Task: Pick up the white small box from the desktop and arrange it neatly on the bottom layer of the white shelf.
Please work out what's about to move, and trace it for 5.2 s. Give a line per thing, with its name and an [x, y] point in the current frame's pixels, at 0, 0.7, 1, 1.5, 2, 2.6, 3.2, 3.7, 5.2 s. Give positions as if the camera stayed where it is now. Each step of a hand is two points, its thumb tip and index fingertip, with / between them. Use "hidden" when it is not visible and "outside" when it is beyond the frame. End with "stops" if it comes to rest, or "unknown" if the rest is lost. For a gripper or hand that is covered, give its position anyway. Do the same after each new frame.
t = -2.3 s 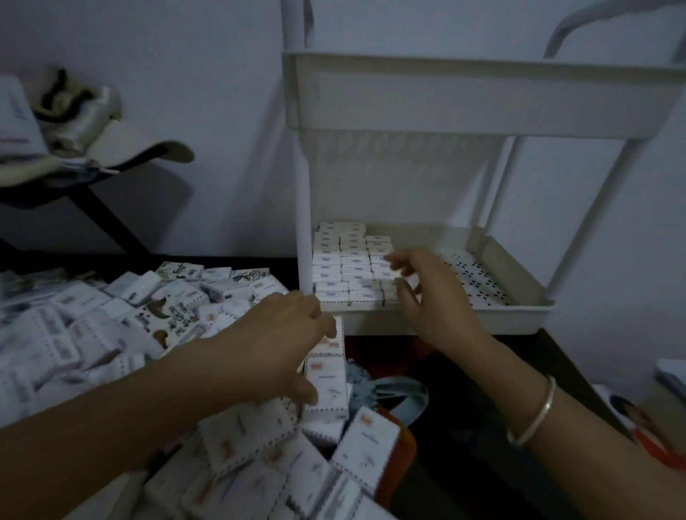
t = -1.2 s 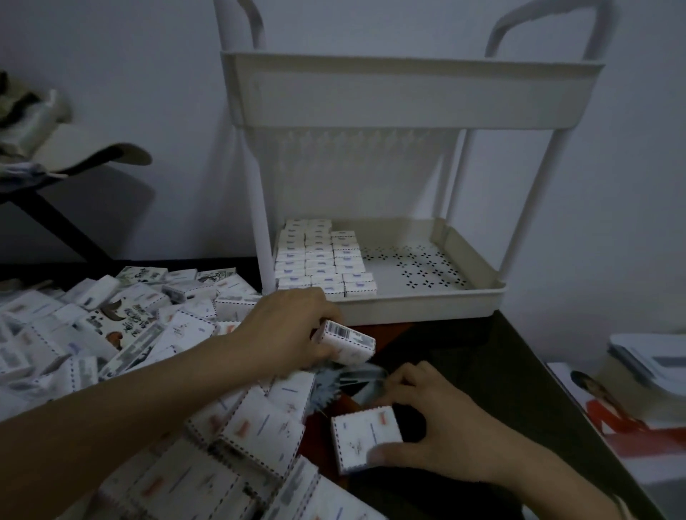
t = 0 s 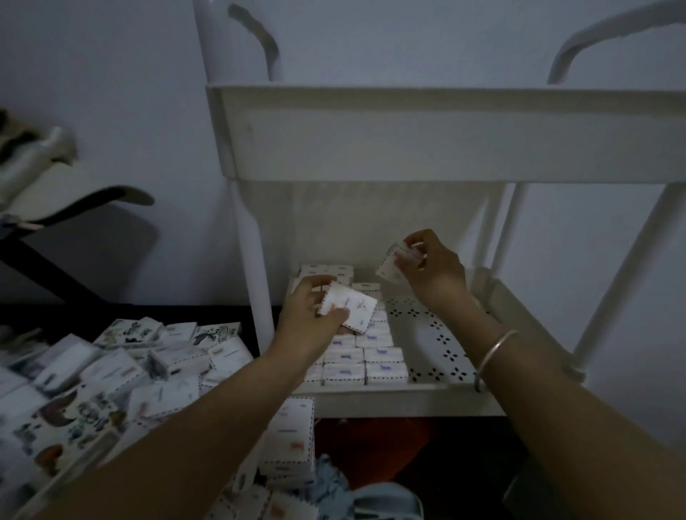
small white box: [348, 307] [354, 283] [370, 246] [370, 275] [366, 278] [366, 278] [366, 278] [366, 278] hidden
small white box: [398, 263] [376, 278] [367, 284] [367, 284] [367, 284] [367, 284] [367, 284] [367, 284] hidden
small white box: [289, 431] [289, 431] [289, 431] [289, 431] [289, 431] [322, 447] [353, 436] [342, 389] [380, 300]
small white box: hidden hidden hidden hidden outside outside outside outside [427, 302]
left hand: [344, 310]/[337, 281] [342, 278]/[338, 252] [362, 239]/[371, 224] [361, 272]/[368, 261] [348, 299]/[362, 300] [294, 452]/[325, 449] [342, 477]/[347, 395] [335, 420]/[331, 385] [386, 302]/[375, 255]
right hand: [397, 250]/[406, 241] [373, 269]/[359, 272] [387, 285]/[391, 265] [378, 299]/[393, 269] [400, 292]/[391, 264] [382, 430]/[355, 412] outside outside/[331, 488] [402, 301]/[400, 270]

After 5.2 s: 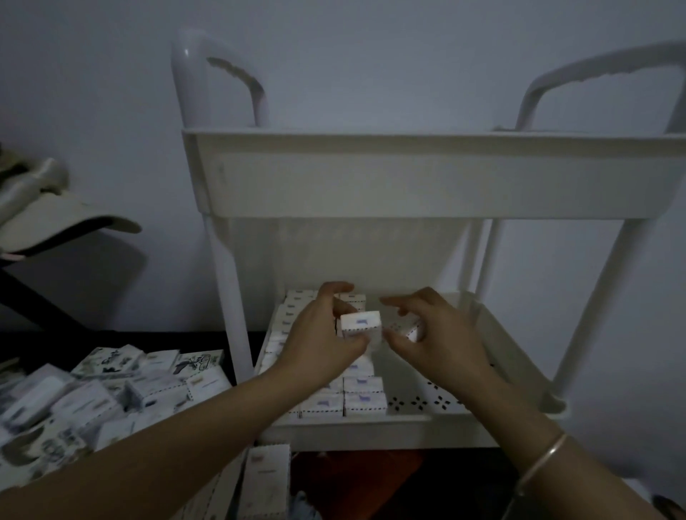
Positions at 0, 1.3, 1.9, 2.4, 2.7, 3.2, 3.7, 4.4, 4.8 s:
small white box: [361, 327] [381, 281] [374, 299] [364, 298] hidden hidden hidden hidden hidden
small white box: [407, 329] [401, 312] [392, 330] [398, 328] [396, 326] [396, 303] [431, 353] [440, 376] [429, 381]
left hand: [367, 329]/[356, 282] [355, 290]/[355, 280] [356, 297]/[360, 294] [352, 300]/[354, 292] [364, 301]/[367, 272] [366, 305]/[366, 283] [367, 311]/[385, 311] [328, 417]/[380, 383] [303, 410]/[348, 395]
right hand: [382, 329]/[381, 297] [378, 270]/[388, 273] [369, 297]/[378, 299] [376, 297]/[371, 305] [390, 283]/[373, 310] [395, 305]/[398, 282] [434, 352]/[429, 333] [449, 373]/[439, 351] [426, 382]/[427, 339]

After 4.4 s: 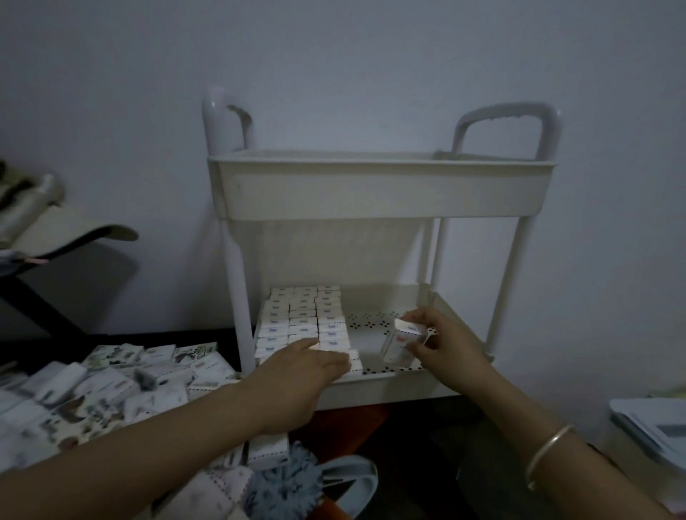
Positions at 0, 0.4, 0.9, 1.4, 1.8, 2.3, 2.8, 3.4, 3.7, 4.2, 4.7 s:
small white box: [402, 342] [394, 347] [373, 362] stops
small white box: hidden hidden outside outside outside outside [292, 488] [342, 464] [356, 474] [357, 408] [377, 304]
small white box: hidden hidden hidden hidden outside outside outside [425, 494] [425, 468] [422, 431] [427, 403]
left hand: [316, 381]/[356, 352] [297, 373]/[331, 361] [295, 400]/[328, 400] [285, 402]/[317, 405] [263, 505]/[293, 473] outside/[283, 488] [298, 514]/[343, 441] [365, 501]/[374, 452] [349, 503]/[374, 451] [352, 412]/[359, 398] [373, 310]/[375, 300]
right hand: [408, 340]/[401, 323] [392, 348]/[391, 316] [361, 331]/[396, 365] [393, 331]/[396, 330] [355, 510]/[353, 516] outside outside/[371, 519] [411, 503]/[407, 429] [411, 474]/[413, 414] [413, 432]/[413, 381] [423, 395]/[416, 361]

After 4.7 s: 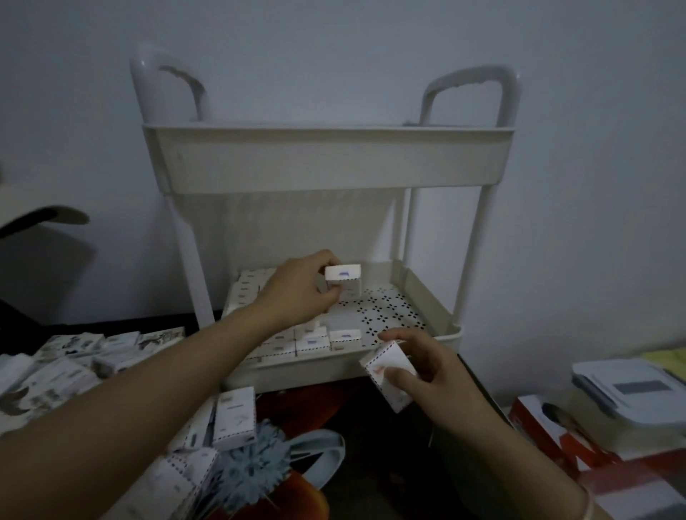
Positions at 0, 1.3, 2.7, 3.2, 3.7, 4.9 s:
small white box: [343, 281] [334, 319] stops
small white box: [390, 375] [338, 329] stops
small white box: hidden hidden [207, 393] [274, 373] [276, 359] [295, 316]
small white box: hidden hidden [261, 403] [347, 391] [380, 376] [338, 299]
left hand: [339, 287]/[342, 276] [295, 303]/[309, 304] [224, 410]/[228, 360] [288, 390]/[298, 341] [289, 377]/[285, 330] [307, 321]/[307, 278]
right hand: [387, 367]/[379, 335] [348, 316]/[337, 308] [284, 408]/[284, 376] [339, 409]/[346, 334] [378, 361]/[377, 334] [339, 295]/[338, 284]

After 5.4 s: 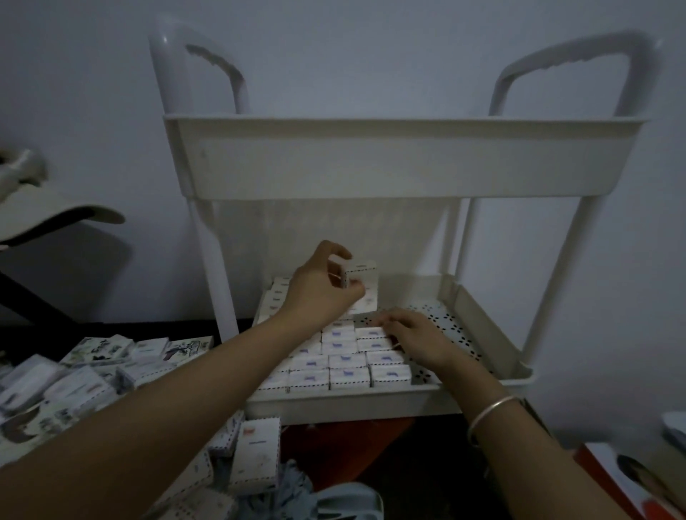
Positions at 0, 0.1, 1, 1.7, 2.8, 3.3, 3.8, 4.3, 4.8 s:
small white box: [360, 286] [367, 281] [367, 322] [367, 322] [367, 322] [367, 322] hidden hidden hidden
small white box: [255, 455] [255, 455] [255, 455] [286, 468] [380, 452] [404, 295] [366, 311] stops
small white box: hidden hidden hidden outside [270, 501] [323, 399] [343, 273] [371, 297] [362, 309]
left hand: [361, 282]/[352, 257] [366, 283]/[366, 257] [320, 339]/[344, 340] outside/[196, 472] [271, 495]/[289, 461] [312, 395]/[326, 373] [340, 267]/[339, 252] [365, 289]/[370, 279] [333, 299]/[354, 293]
right hand: [386, 321]/[371, 326] [395, 319]/[382, 316] [358, 357]/[348, 344] [278, 481]/[306, 419] [380, 459]/[387, 400] [411, 281]/[416, 266] [374, 313]/[366, 304] [394, 308]/[400, 291] [399, 302]/[399, 277]

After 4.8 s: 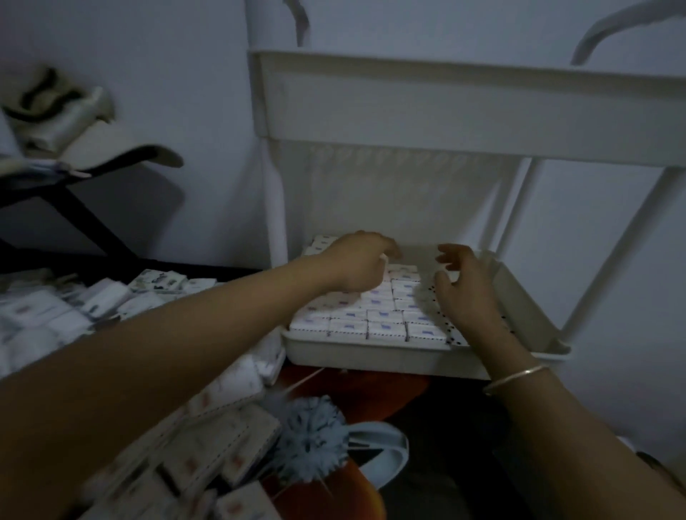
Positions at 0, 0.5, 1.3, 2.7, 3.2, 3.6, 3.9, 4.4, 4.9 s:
small white box: hidden hidden [330, 478] [378, 279] [385, 279] [399, 219] [410, 242] [403, 257] [403, 257]
small white box: outside outside outside [446, 259] [409, 255] [403, 263] stops
left hand: [375, 258]/[395, 256] outside/[310, 488] [336, 501]/[361, 439] [376, 269]/[364, 256] [370, 280]/[398, 248] [390, 212]/[407, 195] [401, 238]/[415, 225] [385, 261]/[402, 245] [328, 428]/[343, 418]
right hand: [439, 269]/[442, 245] [353, 462]/[330, 457] [407, 518]/[392, 490] [455, 253]/[473, 233] [415, 255]/[403, 244] [422, 263]/[415, 252] [413, 269]/[426, 249] [432, 251]/[435, 241] [373, 357]/[363, 355]

